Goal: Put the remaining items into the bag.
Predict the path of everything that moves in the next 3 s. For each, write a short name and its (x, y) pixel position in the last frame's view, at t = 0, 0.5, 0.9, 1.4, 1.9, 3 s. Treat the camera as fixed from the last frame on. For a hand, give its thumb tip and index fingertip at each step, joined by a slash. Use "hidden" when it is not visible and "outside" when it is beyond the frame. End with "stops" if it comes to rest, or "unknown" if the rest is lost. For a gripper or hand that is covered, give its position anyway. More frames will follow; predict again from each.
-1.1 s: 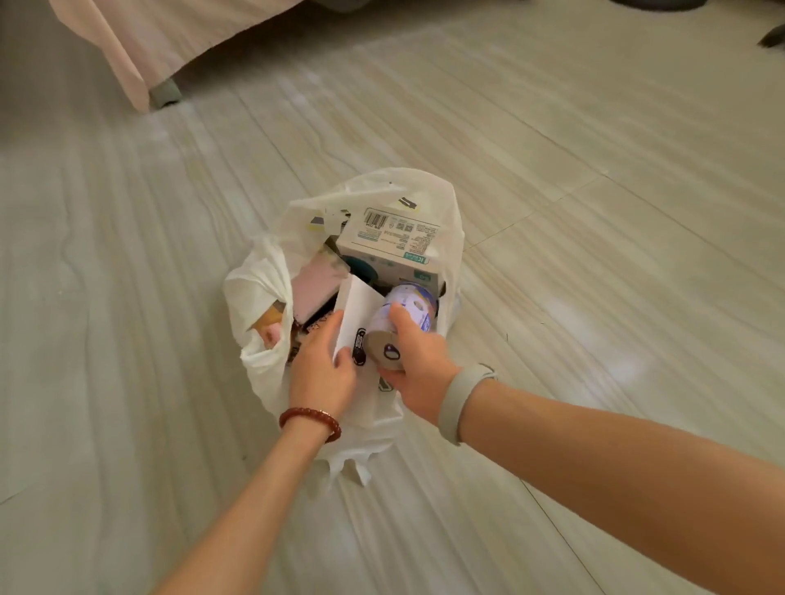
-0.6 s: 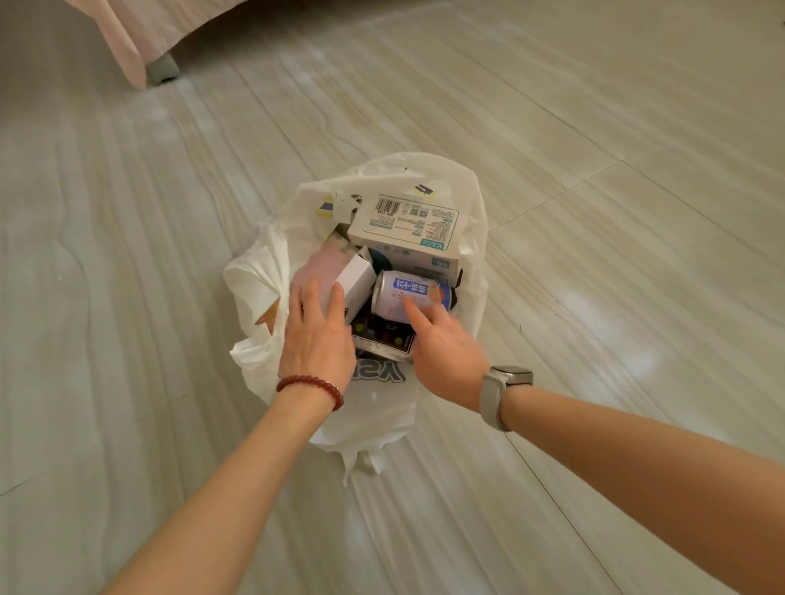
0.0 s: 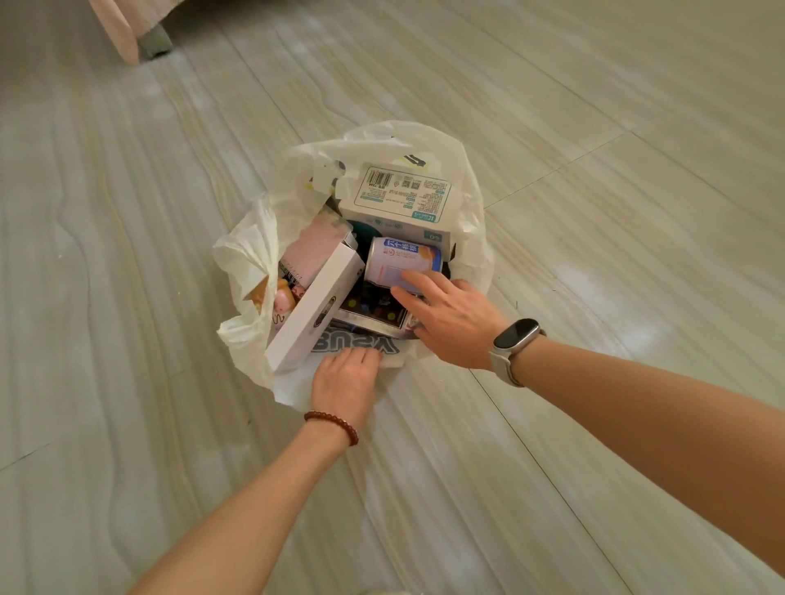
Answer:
white plastic bag: (356, 264) (312, 222) (353, 255) (359, 269) (308, 287) (308, 287)
left hand: (367, 387)/(371, 375) (329, 264)/(336, 270) (379, 286)/(363, 310) (390, 340)/(390, 342) (632, 312)/(643, 283) (710, 414)/(694, 383)
right hand: (415, 320)/(393, 279) (464, 237)/(457, 246) (495, 264)/(493, 274) (514, 323)/(494, 309) (670, 327)/(641, 301) outside

